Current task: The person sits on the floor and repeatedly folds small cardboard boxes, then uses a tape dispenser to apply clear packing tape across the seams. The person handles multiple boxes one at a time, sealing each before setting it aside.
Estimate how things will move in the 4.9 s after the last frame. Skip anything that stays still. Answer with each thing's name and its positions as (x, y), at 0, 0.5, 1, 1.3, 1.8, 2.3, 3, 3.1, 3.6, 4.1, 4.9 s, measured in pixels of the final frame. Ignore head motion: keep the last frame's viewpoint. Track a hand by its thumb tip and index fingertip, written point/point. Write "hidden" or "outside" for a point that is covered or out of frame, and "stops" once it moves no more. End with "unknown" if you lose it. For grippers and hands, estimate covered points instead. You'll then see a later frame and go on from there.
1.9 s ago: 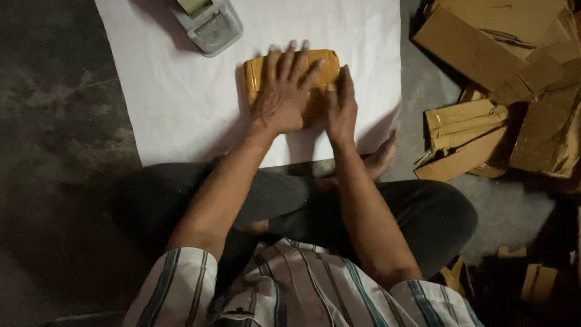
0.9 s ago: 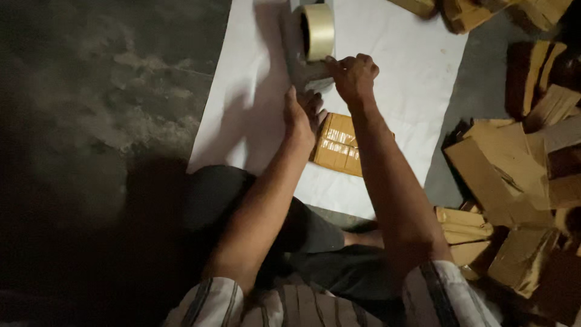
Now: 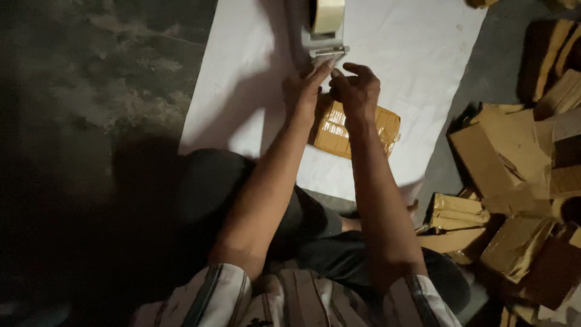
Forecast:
taped yellow-brown cardboard box: (358, 133) (358, 133) (368, 132) (370, 133) (370, 128) (367, 130) (373, 133) (373, 128) (327, 152) (327, 144) (329, 141)
strip of clear tape: (329, 62) (318, 92) (417, 148) (416, 141) (407, 144) hidden hidden hidden hidden hidden hidden
left hand: (327, 64)/(327, 60) (318, 79)/(313, 79) (420, 145)/(418, 142) (420, 140)/(423, 135) (409, 135)/(416, 104) (400, 134)/(404, 105) (356, 94)/(341, 75) (334, 104)/(303, 93) (370, 167)/(349, 107) (338, 169)/(374, 121) (343, 178)/(371, 137)
right hand: (334, 72)/(345, 66) (320, 81)/(345, 76) (418, 149)/(424, 149) (411, 143)/(421, 145) (410, 146)/(407, 155) (402, 147)/(414, 134) (383, 161)/(412, 163) (395, 148)/(431, 142) (384, 162)/(377, 160) (369, 168)/(365, 159) (359, 161)/(366, 149)

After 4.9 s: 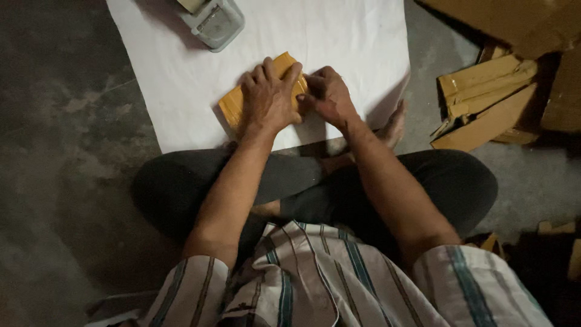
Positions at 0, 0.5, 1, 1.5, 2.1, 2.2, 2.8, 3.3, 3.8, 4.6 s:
taped yellow-brown cardboard box: (264, 94) (252, 93) (220, 86) (224, 92) (230, 94) (227, 87) (263, 83) stops
strip of clear tape: hidden hidden (220, 9) (222, 33) (253, 38) (258, 38) (323, 71) (311, 77) (312, 65) (312, 51)
left hand: (297, 122)/(298, 65) (294, 111)/(280, 61) (266, 88)/(239, 34) (269, 96)/(229, 41) (272, 97)/(233, 38) (277, 93)/(243, 40) (317, 80)/(290, 25) (310, 64)/(308, 64) (306, 57)/(303, 58) (294, 49)/(294, 47)
right hand: (302, 97)/(307, 79) (280, 56)/(285, 41) outside/(241, 4) (226, 31)/(236, 40) (238, 41)/(252, 48) (267, 32)/(276, 40) (325, 60)/(332, 63) (314, 75)/(320, 77) (316, 65)/(318, 65) (329, 51)/(330, 52)

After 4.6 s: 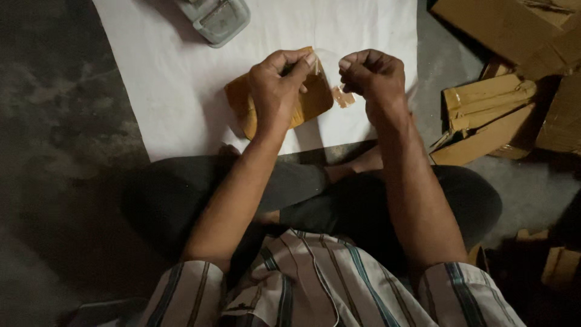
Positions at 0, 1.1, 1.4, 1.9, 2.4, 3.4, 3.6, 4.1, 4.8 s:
taped yellow-brown cardboard box: (279, 93) (280, 89) (279, 87) (295, 89) (289, 88) (315, 64) (282, 71) (295, 78) (291, 86)
strip of clear tape: (328, 60) (324, 74) (322, 75) hidden hidden hidden hidden hidden hidden
left hand: (311, 58)/(310, 55) (317, 75)/(311, 76) (319, 71)/(286, 51) (289, 94)/(236, 63) (305, 136)/(273, 63) (253, 56)/(239, 41) (284, 83)/(226, 44) (269, 117)/(274, 45) (271, 76)/(229, 73)
right hand: (345, 61)/(346, 62) (340, 69)/(340, 74) (338, 68)/(350, 72) (321, 82)/(339, 59) (329, 71)/(335, 65) (351, 53)/(352, 63) (329, 71)/(355, 51) (314, 112)/(324, 35) (308, 84)/(346, 52)

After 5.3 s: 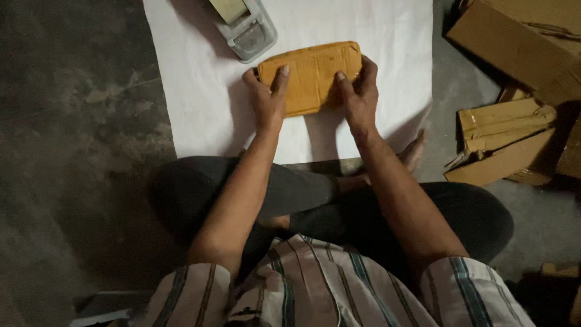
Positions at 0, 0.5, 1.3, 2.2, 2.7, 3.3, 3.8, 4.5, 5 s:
taped yellow-brown cardboard box: (310, 79) (320, 88) (320, 84) (326, 74) (334, 46) (334, 56) (329, 60) (330, 75) (324, 93)
left hand: (286, 68)/(259, 68) (280, 65)/(278, 84) (295, 66)/(286, 66) (314, 114)/(317, 43) (328, 87)/(329, 4) (323, 47)/(319, 24) (317, 47)/(299, 25) (323, 83)/(292, 71) (313, 60)/(293, 36)
right hand: (340, 73)/(356, 54) (376, 59)/(362, 62) (360, 56)/(366, 51) (336, 102)/(347, 39) (340, 82)/(344, 7) (321, 51)/(332, 18) (340, 40)/(367, 13) (364, 51)/(376, 36) (346, 63)/(356, 39)

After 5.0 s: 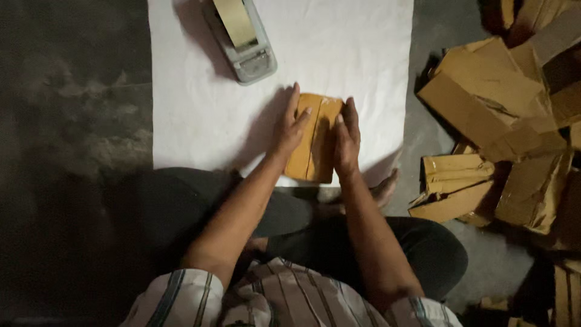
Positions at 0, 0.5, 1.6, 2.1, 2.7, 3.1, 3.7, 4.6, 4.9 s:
taped yellow-brown cardboard box: (315, 138) (317, 131) (321, 116) (332, 104) outside hidden hidden hidden hidden
left hand: (310, 108)/(295, 83) (306, 118)/(290, 100) (319, 101)/(309, 93) (319, 84)/(311, 78) (349, 145)/(343, 133) (344, 154)/(336, 140) (336, 158)/(334, 147) (350, 204)/(335, 200) (350, 202)/(333, 199)
right hand: (340, 117)/(349, 99) (338, 127)/(346, 109) (333, 124)/(351, 109) (353, 148)/(352, 138) (401, 6)/(388, 6) outside (380, 167)/(391, 148) (365, 161)/(371, 139) (362, 161)/(369, 143)

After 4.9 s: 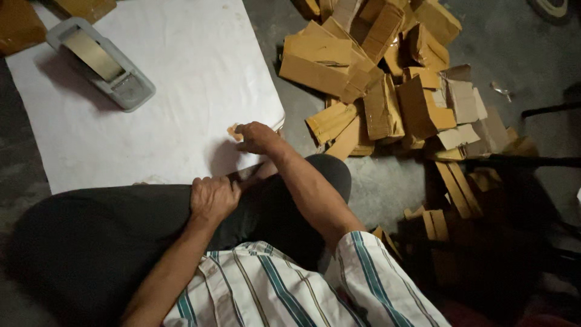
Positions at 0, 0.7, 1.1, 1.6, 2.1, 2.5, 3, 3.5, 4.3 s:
open-flapped cardboard box: hidden hidden hidden hidden hidden (508, 128) (547, 118) (370, 43) (163, 137)
left hand: (235, 183)/(223, 189) (234, 185)/(232, 188) (239, 182)/(232, 183) (246, 179)/(238, 185) (246, 178)/(237, 183) (249, 176)/(240, 182) (248, 177)/(238, 182) (264, 183)/(257, 188) (181, 167)/(164, 160)
right hand: (237, 148)/(237, 131) (237, 156)/(237, 138) (236, 165)/(233, 146) (425, 107)/(433, 102) (457, 140)/(447, 139) (475, 138)/(457, 137) (541, 147)/(525, 140) (415, 60)/(407, 68) (204, 152)/(206, 115)

